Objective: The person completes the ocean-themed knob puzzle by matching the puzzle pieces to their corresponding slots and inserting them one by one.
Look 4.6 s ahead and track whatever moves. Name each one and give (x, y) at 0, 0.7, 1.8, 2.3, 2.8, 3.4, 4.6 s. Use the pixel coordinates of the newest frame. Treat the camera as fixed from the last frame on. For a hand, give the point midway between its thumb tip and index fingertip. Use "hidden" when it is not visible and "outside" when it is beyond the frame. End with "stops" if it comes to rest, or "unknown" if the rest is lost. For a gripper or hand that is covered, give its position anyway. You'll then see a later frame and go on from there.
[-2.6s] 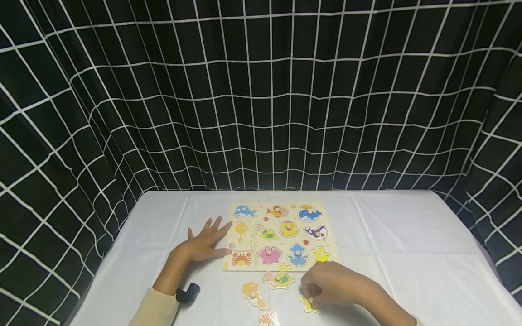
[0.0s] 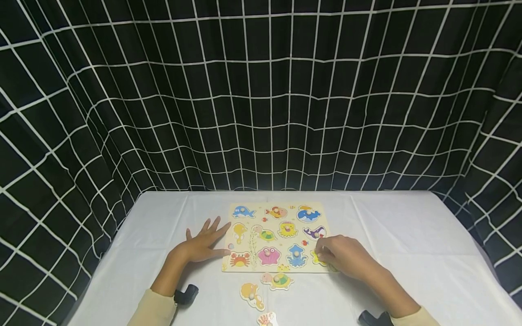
green turtle puzzle piece: (278, 281) (278, 281) (278, 281) (278, 281) (274, 281) (275, 281) (272, 260)
right hand: (324, 246) (324, 247) (309, 254) (286, 271) (285, 268) (287, 266) (283, 248)

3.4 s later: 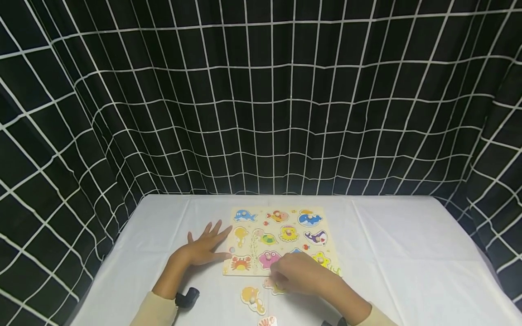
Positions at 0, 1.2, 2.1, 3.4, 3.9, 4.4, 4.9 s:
green turtle puzzle piece: (276, 284) (273, 263) (271, 241) (266, 238) stops
right hand: (288, 270) (285, 252) (282, 230) (276, 229) stops

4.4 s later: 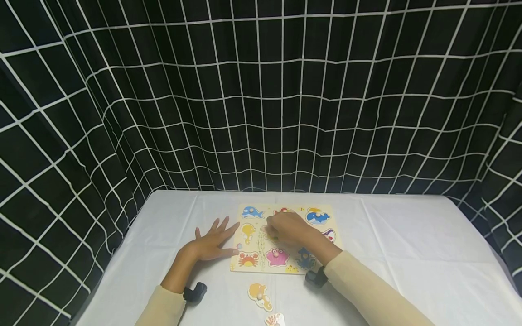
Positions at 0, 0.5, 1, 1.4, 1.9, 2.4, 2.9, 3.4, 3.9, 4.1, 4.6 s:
orange seahorse puzzle piece: (259, 295) (259, 295) (259, 295) (259, 295) (259, 295) (259, 298) (259, 299) (255, 298) (256, 287) (257, 280) (258, 250)
right hand: (282, 227) (281, 226) (282, 234) (277, 249) (270, 276) (271, 286) (271, 288) (267, 284) (267, 274) (268, 268) (269, 239)

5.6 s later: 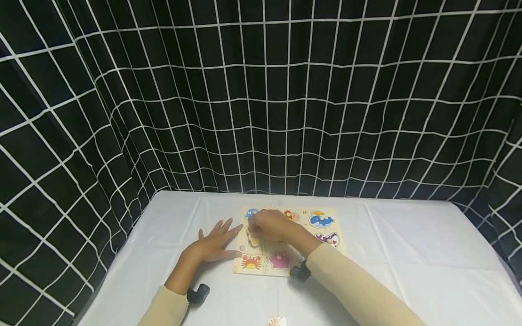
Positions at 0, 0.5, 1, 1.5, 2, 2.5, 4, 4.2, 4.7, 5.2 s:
right hand: (265, 226) (262, 226) (260, 225) (260, 226) (261, 228) (269, 247) (287, 316) (286, 316) (287, 317) (284, 308)

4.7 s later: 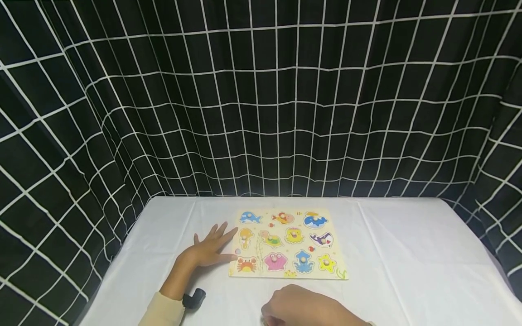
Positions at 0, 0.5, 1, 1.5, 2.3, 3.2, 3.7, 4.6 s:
red and orange crab puzzle piece: hidden (264, 322) (268, 316) (269, 316) (264, 316) (257, 281) (247, 267) (243, 264)
right hand: (282, 317) (278, 309) (278, 299) (275, 303) (277, 297) (270, 269) (262, 256) (256, 251)

